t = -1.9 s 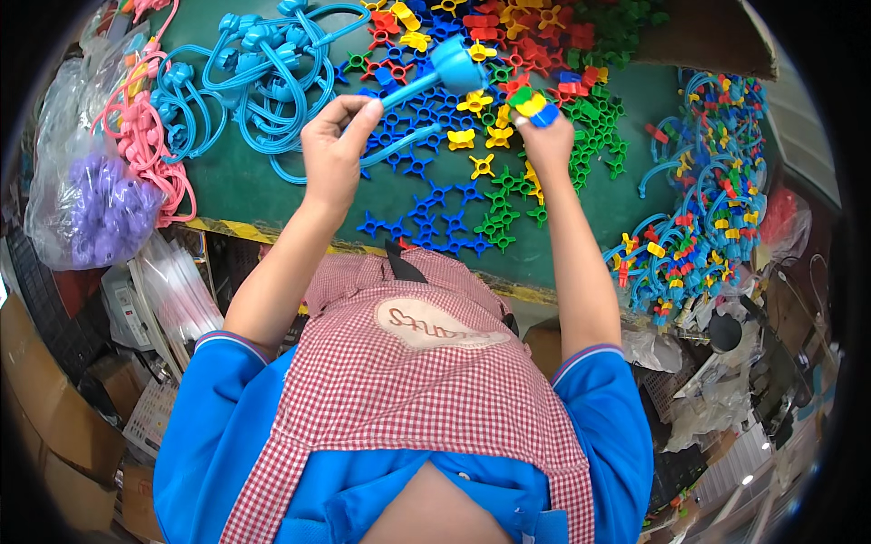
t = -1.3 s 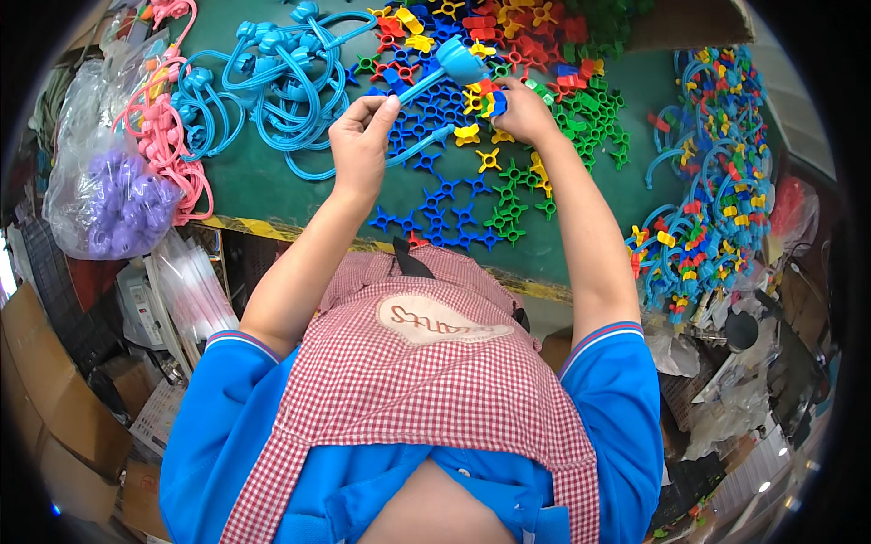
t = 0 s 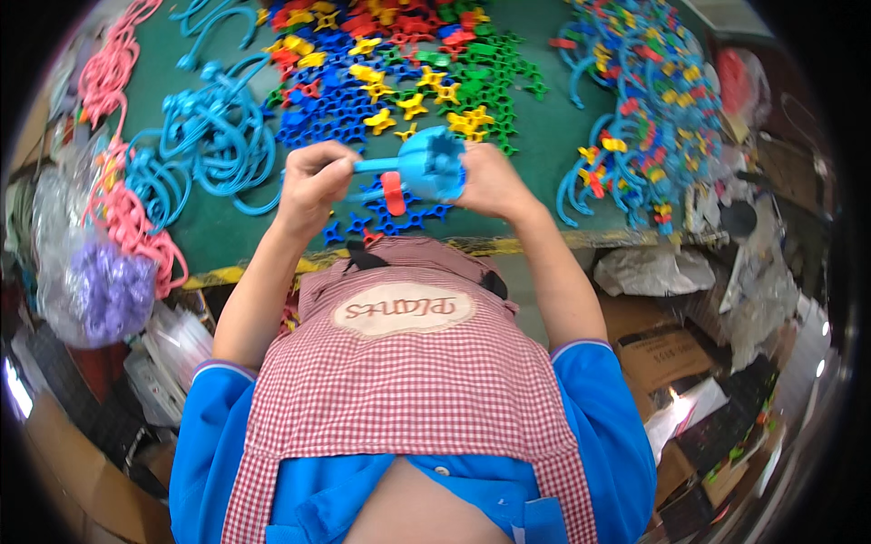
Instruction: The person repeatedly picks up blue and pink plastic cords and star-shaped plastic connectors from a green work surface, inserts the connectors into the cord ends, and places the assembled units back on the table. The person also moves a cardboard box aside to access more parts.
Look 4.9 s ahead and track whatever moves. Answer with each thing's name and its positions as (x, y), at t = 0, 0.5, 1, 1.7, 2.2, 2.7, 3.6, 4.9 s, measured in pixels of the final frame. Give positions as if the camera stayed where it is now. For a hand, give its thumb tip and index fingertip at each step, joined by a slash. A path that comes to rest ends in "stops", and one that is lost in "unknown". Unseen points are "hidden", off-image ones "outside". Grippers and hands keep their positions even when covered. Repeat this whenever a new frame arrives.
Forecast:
blue curved cord with flower cup: (367, 166) (366, 178) (548, 95) hidden hidden hidden hidden hidden
stack of colored star connectors: (397, 192) (472, 167) (534, 150) hidden hidden hidden hidden hidden
blue curved cord with flower cup: hidden hidden hidden hidden (210, 125) (203, 151) (327, 143) (369, 143)
stack of colored star connectors: hidden hidden hidden hidden (386, 193) (387, 172) (447, 151) (406, 190)
left hand: (344, 165)/(354, 169) (337, 165)/(356, 168) (371, 151)/(366, 124) (353, 178)/(367, 142) (230, 120)/(221, 121) (203, 152)/(198, 154) (319, 148)/(324, 143) (344, 139)/(360, 137)
right hand: (434, 195)/(437, 171) (423, 222)/(423, 178) (585, 132)/(576, 132) (454, 205)/(452, 196) (400, 194)/(384, 183) (397, 176)/(390, 159) (444, 159)/(450, 148) (412, 214)/(402, 175)

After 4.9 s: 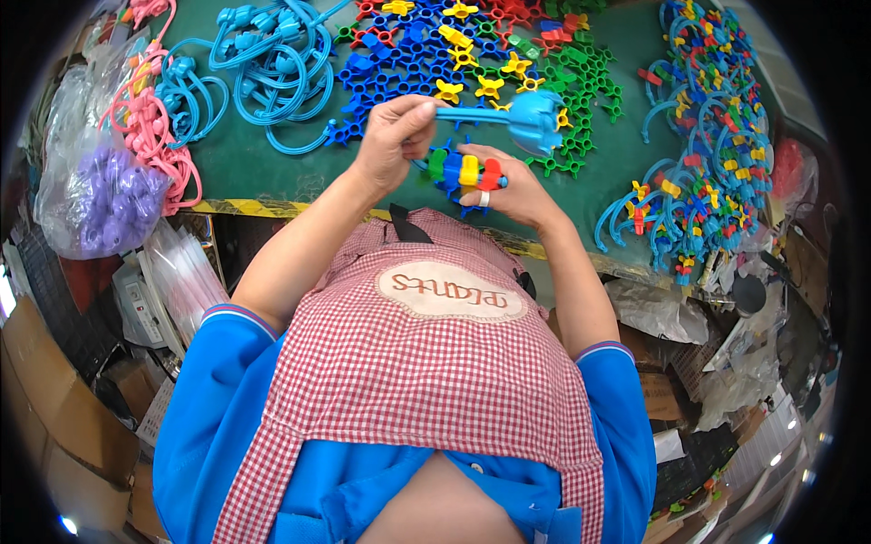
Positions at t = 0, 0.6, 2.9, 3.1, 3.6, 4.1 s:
blue curved cord with flower cup: (446, 114) (701, 174) hidden hidden hidden hidden
stack of colored star connectors: (463, 170) (721, 176) hidden hidden hidden hidden
blue curved cord with flower cup: hidden hidden hidden hidden (228, 48) (354, 78)
stack of colored star connectors: hidden hidden (528, 81) (535, 79) (504, 74) (493, 90)
left hand: (421, 101)/(436, 104) (382, 88)/(369, 61) (268, 82)/(268, 70) (248, 102)/(229, 97) (217, 68)/(216, 54) (356, 89)/(355, 77)
right hand: (463, 197)/(462, 153) (706, 218)/(701, 213) (513, 95)/(522, 78) (520, 88)/(531, 82) (505, 84)/(505, 68) (499, 103)/(499, 87)

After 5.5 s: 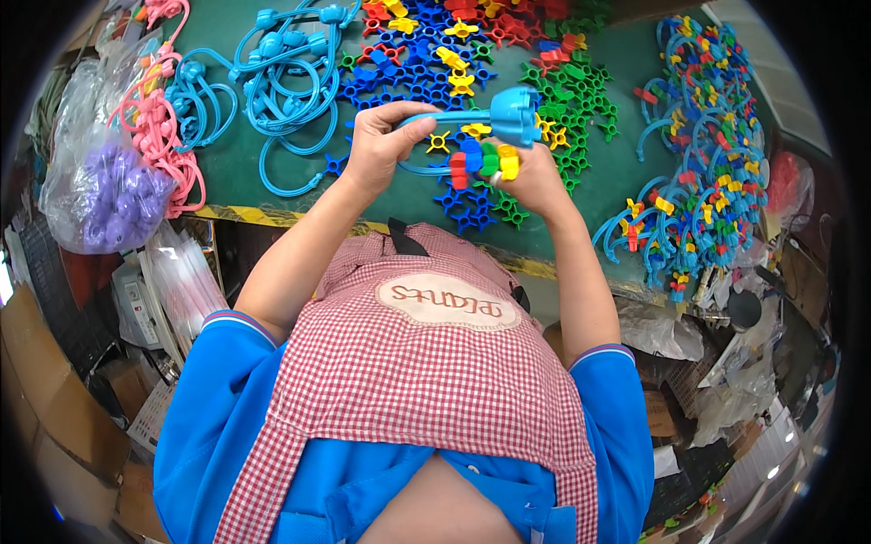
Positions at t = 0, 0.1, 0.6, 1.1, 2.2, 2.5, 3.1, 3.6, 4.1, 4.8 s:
blue curved cord with flower cup: (425, 118) (417, 117) (430, 125) (487, 125) hidden hidden hidden hidden hidden hidden
stack of colored star connectors: (483, 162) (503, 154) (469, 182) (516, 180) hidden hidden hidden hidden hidden hidden
blue curved cord with flower cup: hidden hidden hidden hidden (285, 36) (313, 55) (344, 78) (356, 69) (400, 77) (413, 111)
stack of colored star connectors: hidden hidden hidden hidden (490, 57) (483, 64) (468, 87) (495, 48) (523, 104) (501, 139)
left hand: (426, 120)/(432, 111) (416, 121)/(422, 113) (404, 122)/(427, 117) (485, 103)/(493, 109) (285, 41)/(283, 34) (311, 62)/(311, 49) (348, 85)/(348, 67) (362, 74)/(363, 59) (419, 70)/(417, 64) (437, 113)/(441, 99)
right hand: (489, 173)/(490, 152) (504, 171)/(506, 144) (465, 206)/(476, 159) (564, 170)/(560, 163) (495, 73)/(490, 51) (488, 71)/(487, 55) (474, 94)/(468, 80) (494, 55)/(500, 40) (518, 107)/(512, 98) (490, 156)/(492, 141)

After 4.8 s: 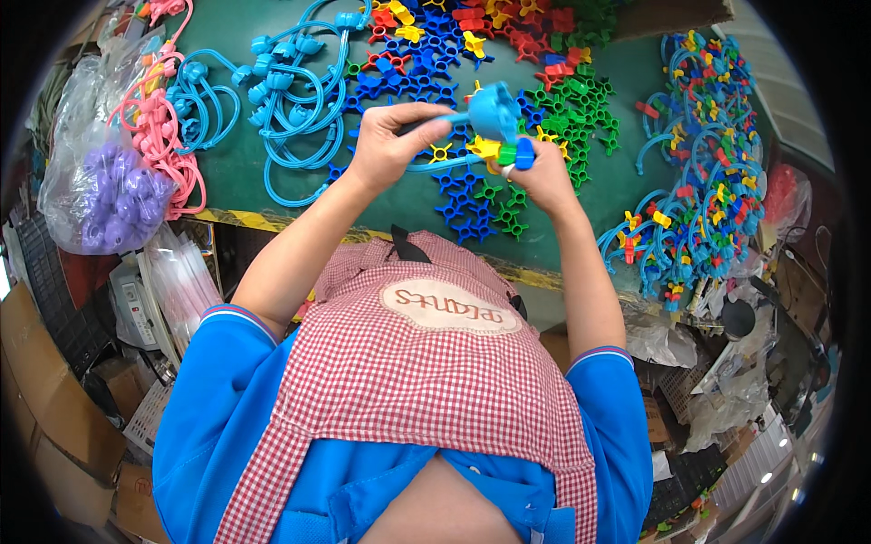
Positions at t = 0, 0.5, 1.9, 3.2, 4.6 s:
blue curved cord with flower cup: (422, 125) (388, 139) hidden hidden hidden
stack of colored star connectors: (505, 152) (446, 176) hidden hidden hidden
blue curved cord with flower cup: hidden hidden (315, 100) (372, 82) (396, 83)
stack of colored star connectors: hidden hidden (552, 80) (511, 121) (499, 112)
left hand: (446, 128)/(450, 114) (391, 129)/(403, 114) (325, 103)/(311, 99) (359, 87)/(372, 74) (388, 86)/(397, 86)
right hand: (494, 169)/(497, 154) (463, 160)/(460, 119) (557, 105)/(553, 93) (513, 128)/(517, 111) (493, 128)/(498, 116)

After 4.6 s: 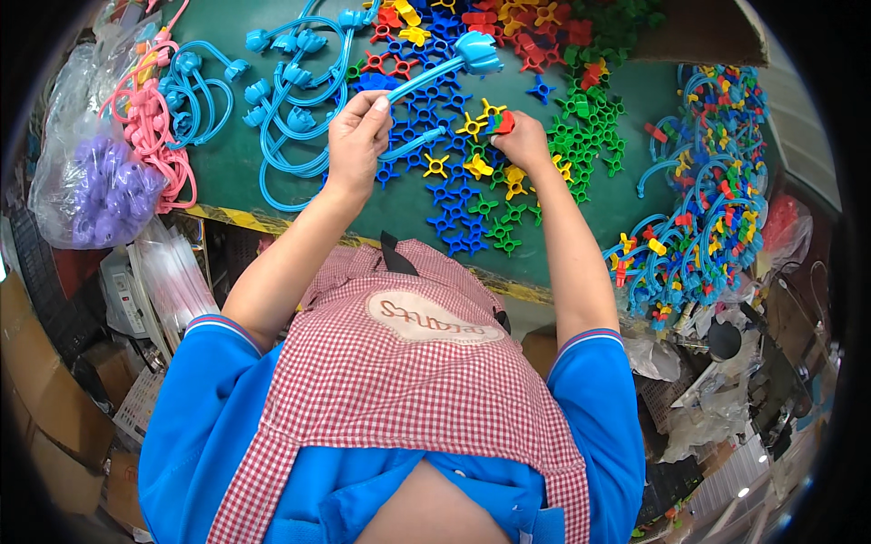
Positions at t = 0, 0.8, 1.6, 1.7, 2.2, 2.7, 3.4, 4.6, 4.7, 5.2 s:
blue curved cord with flower cup: (395, 95) (402, 96) (435, 167) (449, 177) (699, 171) hidden hidden hidden hidden hidden
stack of colored star connectors: (501, 122) (507, 139) (478, 206) (468, 201) (668, 145) hidden hidden hidden hidden hidden
blue curved cord with flower cup: hidden hidden hidden hidden hidden (330, 89) (337, 107) (353, 83) (343, 87) (369, 73)
stack of colored star connectors: hidden hidden hidden hidden hidden hidden (523, 61) (531, 93) (505, 70) (480, 125)
left hand: (385, 99)/(395, 98) (393, 99)/(399, 104) (413, 157)/(430, 165) (422, 155)/(439, 167) (465, 134)/(475, 110) (337, 107)/(311, 86) (332, 101)/(325, 84) (347, 89)/(355, 77) (342, 90)/(349, 77) (369, 72)/(374, 67)
right hand: (494, 139)/(500, 126) (497, 150)/(499, 138) (469, 221)/(484, 191) (454, 233)/(471, 197) (686, 204)/(669, 199) (562, 128)/(583, 115) (517, 67)/(532, 55) (535, 101)/(538, 88) (501, 80)/(509, 66) (479, 123)/(470, 119)

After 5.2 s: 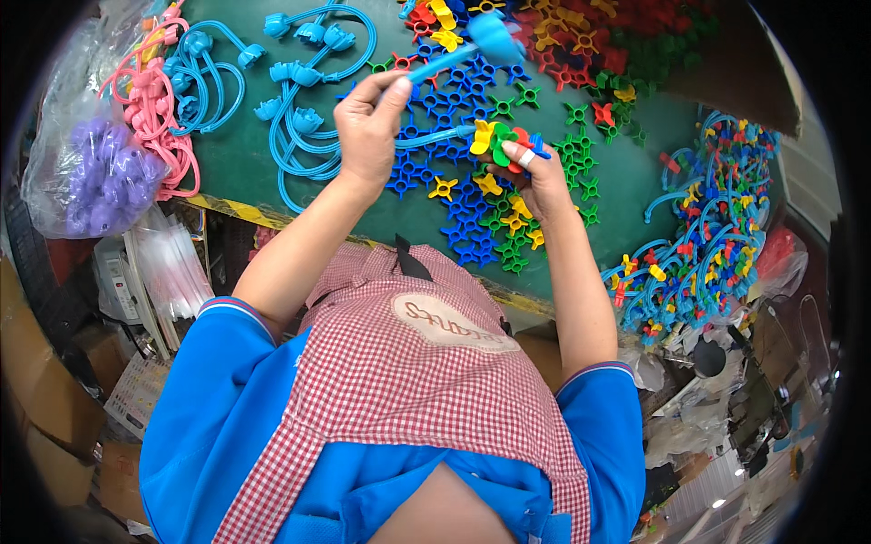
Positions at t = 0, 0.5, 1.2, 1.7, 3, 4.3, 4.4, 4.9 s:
blue curved cord with flower cup: (406, 82) (428, 138) (714, 209) hidden hidden hidden hidden hidden
stack of colored star connectors: (508, 144) (504, 175) (691, 181) hidden hidden hidden hidden hidden
blue curved cord with flower cup: hidden hidden hidden (329, 133) (344, 91) (421, 201) (428, 201) (428, 181)
stack of colored star connectors: hidden hidden hidden (558, 172) (478, 130) (522, 211) (524, 211) (456, 225)
left hand: (406, 81)/(411, 75) (419, 141)/(429, 130) (440, 145)/(446, 119) (352, 131)/(343, 110) (348, 117)/(337, 106) (433, 216)/(445, 195) (436, 223)/(449, 202) (411, 147)/(449, 145)
right hand: (507, 144)/(497, 136) (495, 193)/(503, 168) (691, 237)/(679, 224) (546, 177)/(559, 168) (481, 144)/(485, 124) (502, 213)/(510, 186) (510, 218)/(512, 189) (501, 236)/(500, 184)

